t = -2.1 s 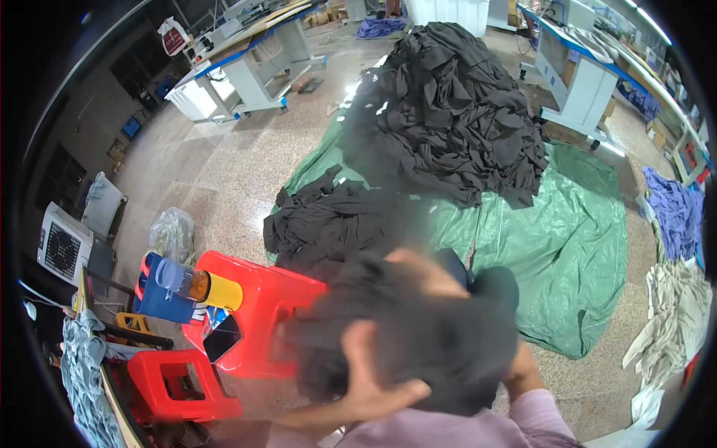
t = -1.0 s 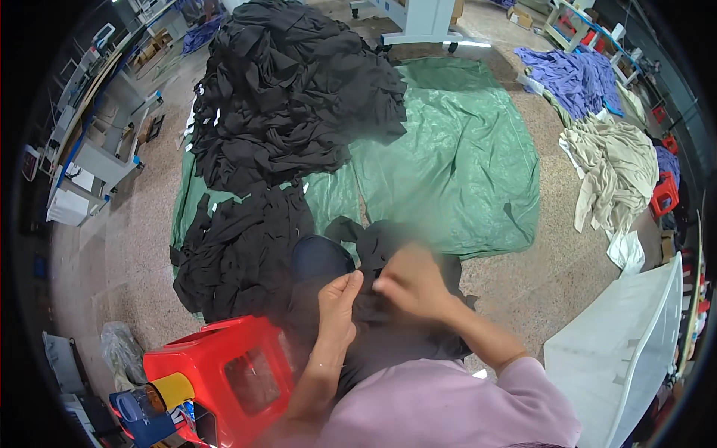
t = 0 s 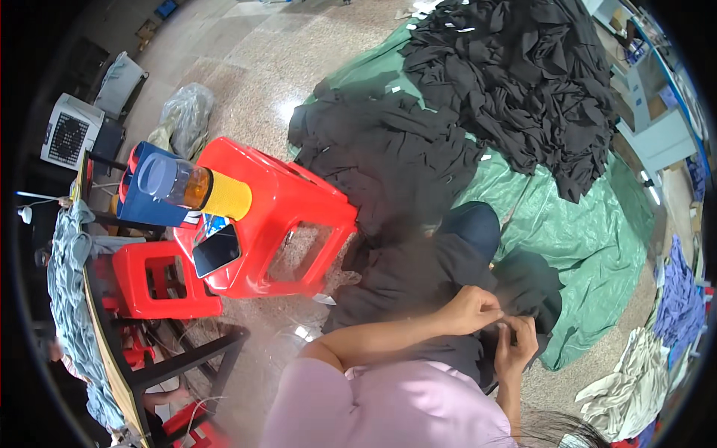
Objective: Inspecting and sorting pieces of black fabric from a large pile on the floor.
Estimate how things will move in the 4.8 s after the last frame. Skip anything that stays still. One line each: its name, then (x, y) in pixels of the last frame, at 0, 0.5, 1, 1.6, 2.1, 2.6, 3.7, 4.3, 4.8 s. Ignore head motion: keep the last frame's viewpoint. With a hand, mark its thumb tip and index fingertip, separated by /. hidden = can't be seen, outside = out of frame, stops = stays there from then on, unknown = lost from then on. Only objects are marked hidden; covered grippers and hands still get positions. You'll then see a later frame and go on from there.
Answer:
black garment: (448, 297) (459, 304) (492, 322) (436, 305) (425, 309) (426, 308) (433, 307) (459, 313) (498, 309)
thin white cable: (294, 336) (294, 336) (294, 336) (294, 336) (288, 354) (258, 345) (286, 389) hidden hidden
left hand: (500, 314)/(494, 314) (498, 323)/(494, 322) (481, 317)/(482, 322) (477, 315)/(475, 314) (259, 287)/(259, 283) (206, 297)/(216, 298) (270, 397)/(267, 402) (411, 283)/(414, 282) (481, 282)/(484, 281)
right hand: (504, 325)/(507, 319) (505, 326)/(506, 327) (490, 321)/(489, 321) (478, 325)/(483, 323) (490, 300)/(492, 303) (478, 296)/(481, 298) (473, 296)/(476, 296) (472, 325)/(479, 322) (451, 323)/(459, 319)

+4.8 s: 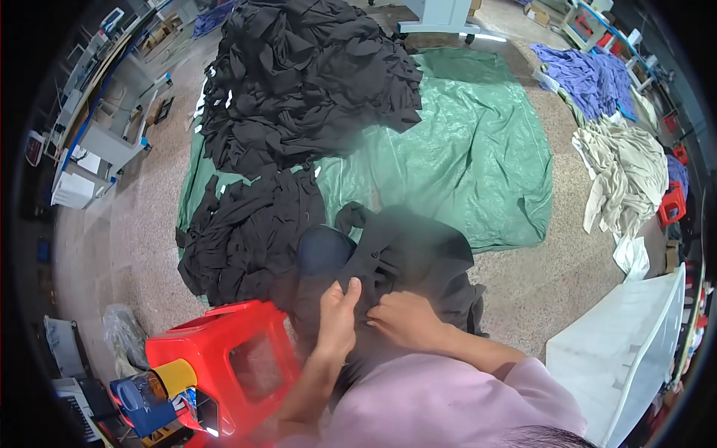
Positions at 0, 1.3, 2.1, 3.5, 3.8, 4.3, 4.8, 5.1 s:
black garment: (398, 280) (395, 284) (393, 283) (394, 287) (390, 284) (385, 289) (384, 295) (382, 296)
left hand: (360, 278)/(366, 273) (365, 303)/(373, 301) (379, 313)/(368, 313) (367, 290)/(371, 294) (363, 283)/(363, 276) (365, 295)/(366, 289) (372, 299)/(377, 299) (380, 306)/(379, 307)
right hand: (372, 326)/(375, 317) (381, 313)/(378, 304) (381, 307)/(381, 303) (371, 334)/(373, 326) (400, 313)/(400, 305) (400, 324)/(398, 318) (393, 316)/(391, 308) (394, 314)/(393, 305)

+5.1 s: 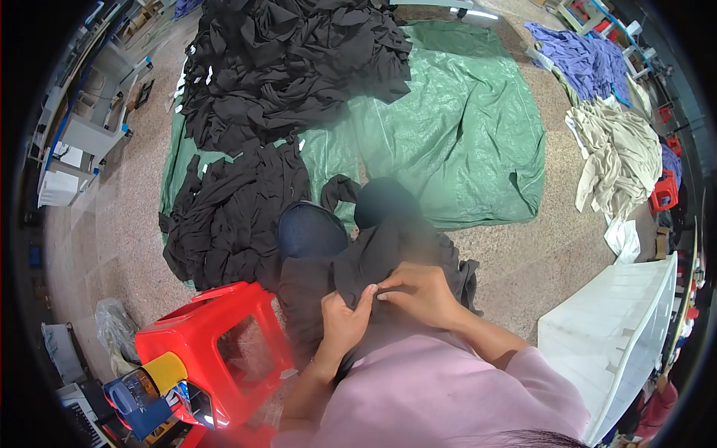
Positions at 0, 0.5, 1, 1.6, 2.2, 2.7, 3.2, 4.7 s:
black garment: (373, 274) (375, 278) (375, 275) (371, 275) (540, 330) outside outside hidden
black garment: hidden hidden hidden hidden (382, 305) (382, 305) (382, 305) (410, 201)
left hand: (372, 286)/(371, 287) (376, 299)/(373, 297) (364, 293)/(366, 276) (361, 286)/(361, 268) (392, 372)/(402, 301) unknown
right hand: (387, 294)/(386, 285) (390, 299)/(387, 290) (375, 290)/(374, 285) (383, 280)/(385, 279) (700, 292)/(692, 283) unknown

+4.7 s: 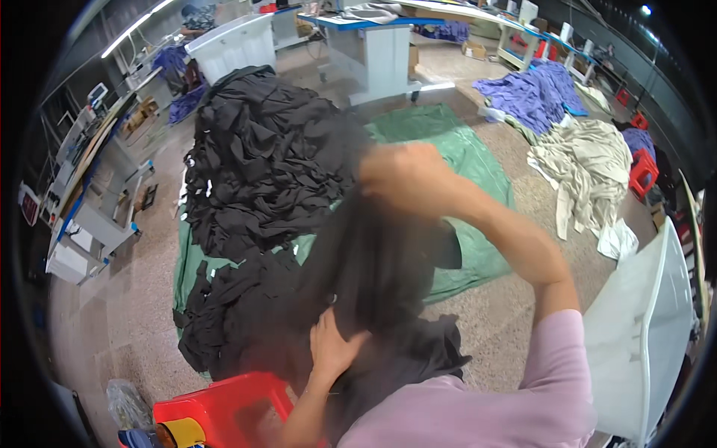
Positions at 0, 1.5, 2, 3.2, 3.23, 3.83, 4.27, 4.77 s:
black garment: (375, 280) (373, 336) (343, 327) (337, 322) stops
left hand: (361, 331)/(331, 305) (353, 328)/(356, 325) (349, 310)/(348, 317) (361, 318)/(362, 322) (361, 318)/(362, 322) (363, 327)/(364, 331) (365, 334)/(364, 335) (367, 342)/(364, 339)
right hand: (376, 200)/(380, 191) (416, 307)/(412, 302) (363, 295)/(369, 289) (368, 336)/(366, 328) (368, 338)/(366, 330) (370, 332)/(368, 325) (373, 338)/(370, 331) (372, 338)/(371, 332)

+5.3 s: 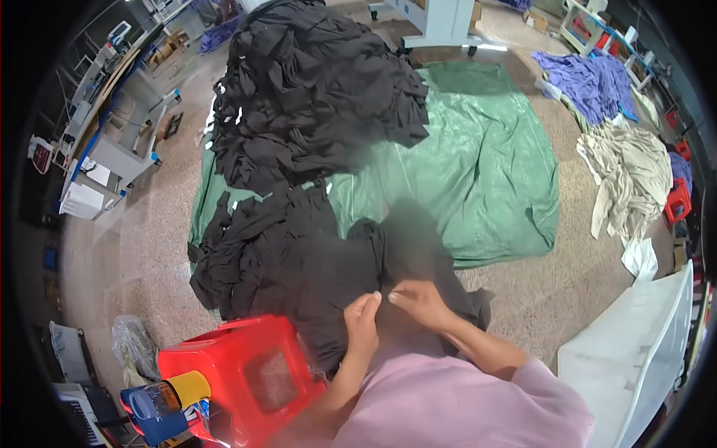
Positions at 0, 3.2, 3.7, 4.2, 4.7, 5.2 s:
black garment: (381, 280) (378, 285) (386, 290) (390, 283) (372, 284) (360, 275)
left hand: (378, 297)/(384, 304) (373, 296)/(377, 299) (385, 294)/(392, 314) (391, 287)/(393, 285) (385, 307)/(387, 306) (390, 310)/(391, 309)
right hand: (391, 296)/(391, 298) (411, 349)/(411, 343) (409, 330)/(409, 322) (412, 329)/(408, 321) (400, 315)/(400, 307) (399, 311)/(397, 305)

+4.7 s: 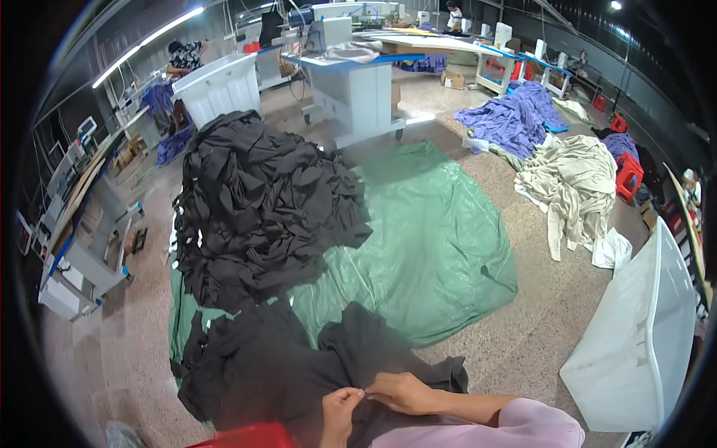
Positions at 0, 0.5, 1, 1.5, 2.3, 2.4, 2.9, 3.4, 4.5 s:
black garment: (342, 375) (328, 370) (345, 373) (353, 379) (353, 377) (354, 376) (353, 377) (347, 380) (331, 394)
left hand: (360, 393)/(362, 392) (365, 394)/(365, 393) (361, 391)/(363, 397) (350, 387)/(365, 396) (372, 390)/(376, 389) (376, 389)/(379, 388) (371, 384)/(373, 385) (369, 383)/(373, 386) (382, 388)/(378, 384)
right hand: (374, 397)/(371, 389) (372, 394)/(369, 388) (370, 388)/(366, 387) (383, 394)/(382, 394) (385, 391)/(390, 383) (385, 394)/(389, 384) (382, 395)/(383, 391) (386, 395)/(383, 391) (396, 388)/(390, 385)

